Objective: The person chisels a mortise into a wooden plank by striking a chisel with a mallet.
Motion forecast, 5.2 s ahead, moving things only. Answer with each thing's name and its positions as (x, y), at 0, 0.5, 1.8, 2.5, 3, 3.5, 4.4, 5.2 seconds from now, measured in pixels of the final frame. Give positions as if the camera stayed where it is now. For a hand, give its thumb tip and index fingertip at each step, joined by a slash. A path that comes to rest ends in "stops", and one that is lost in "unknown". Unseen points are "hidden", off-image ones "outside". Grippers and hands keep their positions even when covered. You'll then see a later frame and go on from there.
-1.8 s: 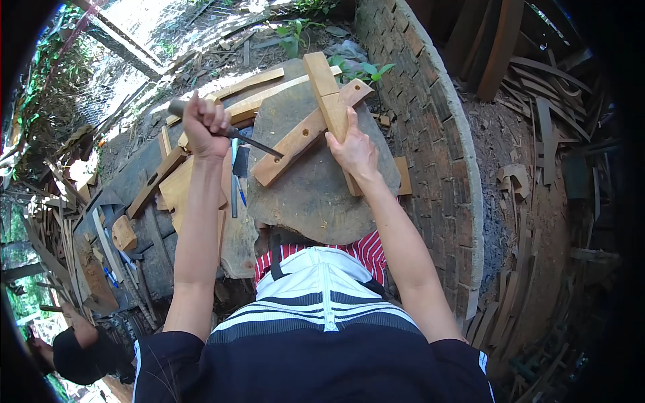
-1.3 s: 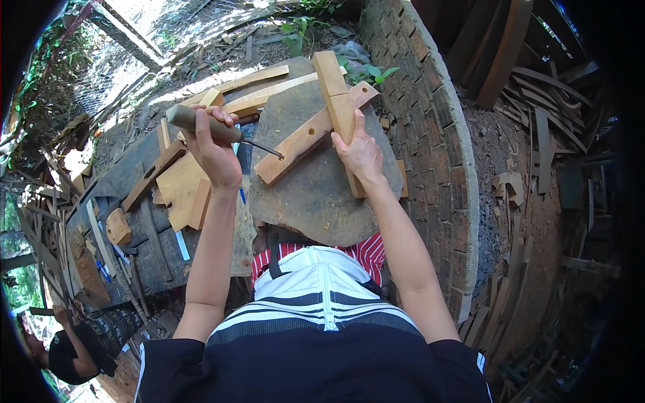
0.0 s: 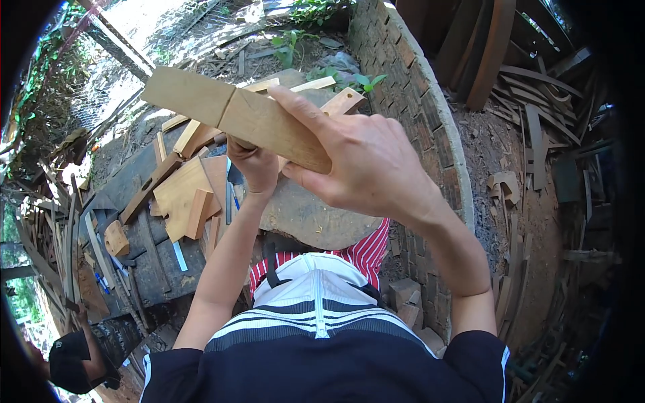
wooden-handled chisel: (242, 142) (242, 169) (227, 128) (231, 120) (253, 116) (255, 123) (285, 104) (216, 161)
wooden block mallet: (272, 129) (331, 104) (329, 121) (330, 120) (336, 119) (279, 103) (326, 133) (315, 121)
left hand: (268, 125)/(258, 121) (266, 144)/(259, 157) (213, 112)/(221, 104) (205, 103)/(232, 103) (270, 105)/(266, 114) (276, 106)/(268, 110) (304, 72)/(298, 79) (200, 126)/(206, 149)
right hand: (306, 166)/(282, 97) (321, 118)/(340, 80) (322, 138)/(343, 111) (324, 139)/(344, 111) (330, 133)/(349, 107) (317, 139)/(299, 58) (322, 150)/(337, 112) (313, 142)/(331, 109)

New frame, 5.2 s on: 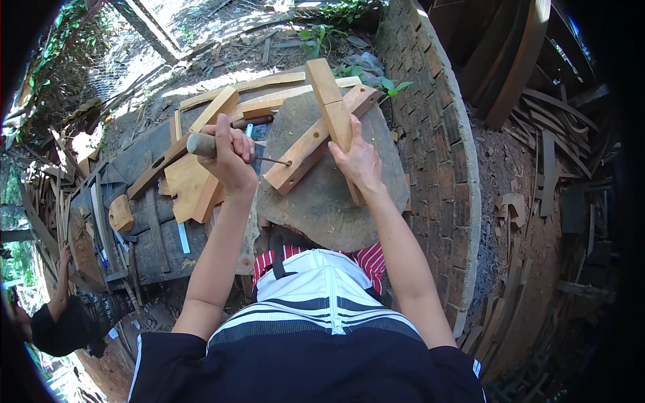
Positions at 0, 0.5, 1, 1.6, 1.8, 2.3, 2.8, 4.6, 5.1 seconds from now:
wooden-handled chisel: (238, 153) (217, 128) (234, 110) (236, 105) (271, 95) (284, 98) (235, 120) (237, 121) (234, 128)
wooden block mallet: (339, 125) (333, 132) (332, 130) (334, 129) (335, 129) (326, 64) (344, 128) hidden (342, 128)
left hand: (226, 116)/(228, 139) (171, 97)/(183, 114) (225, 78)/(222, 84) (228, 76)/(217, 79) (288, 78)/(267, 74) (302, 86)/(283, 85) (245, 97)/(244, 112) (229, 85)/(236, 112) (236, 98)/(239, 115)

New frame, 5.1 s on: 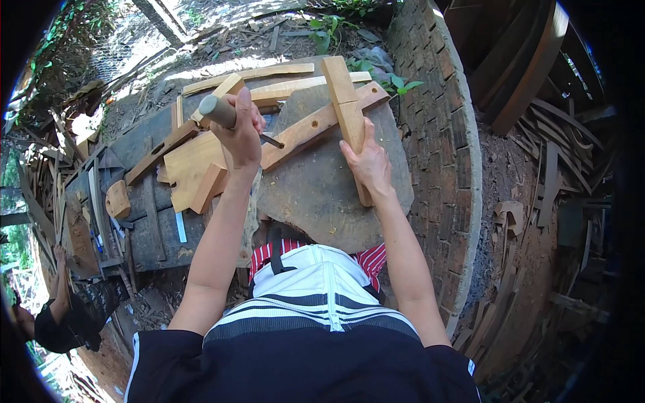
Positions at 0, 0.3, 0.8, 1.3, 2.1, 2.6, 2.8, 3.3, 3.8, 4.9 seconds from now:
wooden-handled chisel: (240, 121) (260, 101) (267, 95) (270, 95) (257, 116) (284, 124) (253, 122) (307, 134) (279, 128) (309, 169)
wooden block mallet: (351, 125) (356, 120) (300, 77) (352, 122) (347, 126) (346, 126) (344, 125) (349, 121) (346, 123) (319, 107)
wooden plank with drilled holes: (319, 122) (319, 122) (319, 122) (319, 122) (319, 122) (319, 122) (319, 122) (327, 149) (334, 130) (316, 134)
left hand: (244, 89)/(245, 107) (276, 73)/(271, 84) (290, 86)/(290, 88) (300, 84)/(291, 97) (276, 91)/(267, 109) (308, 108)/(300, 126) (266, 89)/(258, 110) (341, 136)/(317, 143) (306, 112)/(286, 131) (317, 173)/(311, 160)
right hand: (343, 144)/(366, 119) (347, 131)/(371, 106) (320, 129)/(319, 53) (346, 139)/(368, 106) (340, 145)/(361, 117) (339, 144)/(361, 115) (337, 143)/(358, 115) (342, 140)/(365, 114) (340, 142)/(363, 116) (316, 120)/(329, 88)

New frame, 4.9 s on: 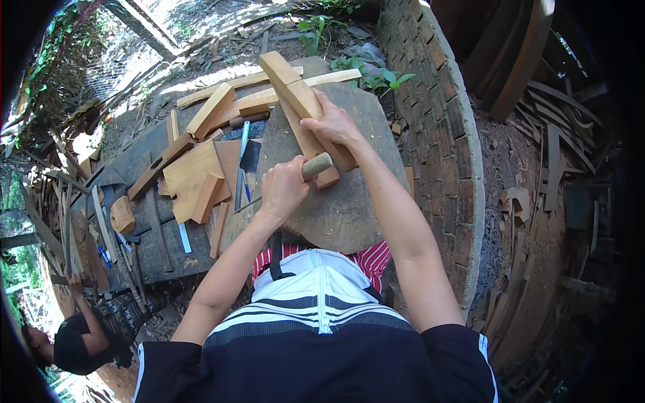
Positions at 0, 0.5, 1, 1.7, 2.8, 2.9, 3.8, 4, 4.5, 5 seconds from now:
wooden-handled chisel: (302, 171) (265, 106) (303, 103) (315, 105) (330, 122) (324, 127) (249, 131) (231, 146) (221, 117) (238, 129)
wooden block mallet: (307, 109) (339, 124) (342, 124) (347, 128) (366, 94) (352, 98) (308, 119) stops
wooden plank with drilled holes: (305, 136) (277, 131) stops
left hand: (310, 175)/(303, 163) (249, 60)/(267, 78) (323, 85)/(323, 99) (340, 91)/(334, 111) (354, 122)/(346, 124) (352, 121)/(345, 127) (265, 103)/(262, 119) (214, 109)/(222, 136) (200, 73)/(211, 103) (227, 105)/(225, 108)
right hand: (305, 122)/(317, 88) (333, 146)/(348, 113) (334, 139)/(350, 114) (336, 138)/(349, 114) (363, 119)/(375, 75) (352, 120)/(361, 78) (312, 138)/(315, 102) (309, 137)/(317, 101) (304, 141)/(316, 106) (307, 142)/(320, 107)

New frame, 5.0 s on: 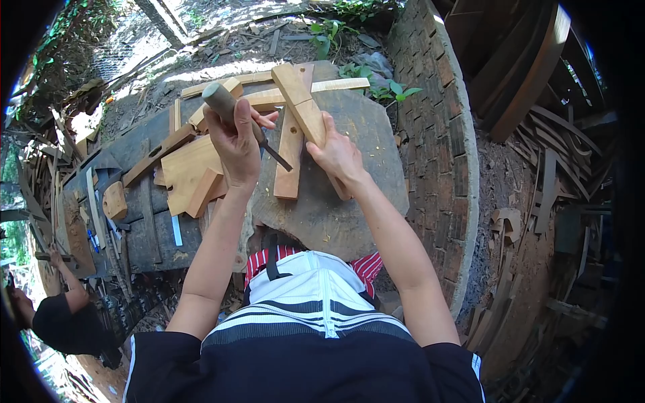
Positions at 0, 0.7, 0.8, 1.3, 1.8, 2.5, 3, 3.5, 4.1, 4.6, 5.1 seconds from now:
wooden-handled chisel: (249, 127) (254, 121) (273, 135) (264, 123) (263, 126) (255, 127) (242, 127) (238, 130) (297, 148) (266, 172) (261, 154)
wooden block mallet: (312, 126) (314, 126) (312, 126) (348, 73) (294, 112) (304, 128) (303, 126) (304, 125) (293, 115) (321, 126) (349, 139)
wooden plank with drilled holes: (292, 130) (292, 130) (292, 130) (292, 130) (292, 130) (292, 130) (292, 130) (292, 130) (292, 130) (287, 135) (327, 144)
left hand: (241, 102)/(237, 104) (258, 97)/(247, 106) (289, 124)/(267, 118) (278, 109)/(257, 111) (278, 111)/(256, 109) (277, 107)/(266, 127) (252, 92)/(245, 119) (229, 92)/(234, 110) (335, 165)/(315, 160) (292, 174)/(274, 163) (280, 161)/(297, 133)
right hand: (312, 147)/(328, 113) (312, 148)/(328, 115) (311, 148)/(328, 115) (325, 85)/(351, 19) (320, 159)/(317, 86) (305, 148)/(314, 111) (306, 147)/(315, 111) (306, 147)/(315, 111) (303, 152)/(312, 116) unknown

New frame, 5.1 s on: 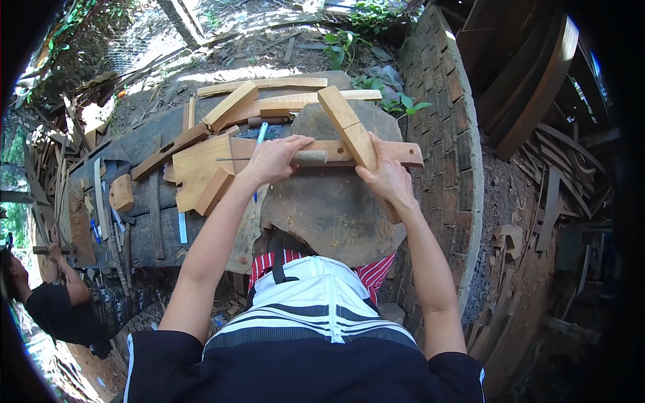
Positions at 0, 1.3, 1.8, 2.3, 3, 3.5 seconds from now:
wooden-handled chisel: (274, 158) (310, 93) (276, 103) (267, 106) (259, 106) (306, 98)
wooden block mallet: (361, 148) (362, 153) (320, 101) (359, 129) (375, 176) (376, 173)
left hand: (292, 166)/(311, 140) (333, 70)/(322, 82) (301, 85)/(292, 84) (274, 71)/(268, 89) (252, 70)/(252, 95) (322, 73)/(318, 91)
right hand: (360, 170)/(375, 133) (355, 175)/(375, 144) (345, 146)/(341, 77) (347, 160)/(372, 127) (367, 197)/(389, 184) (369, 195)/(392, 180)

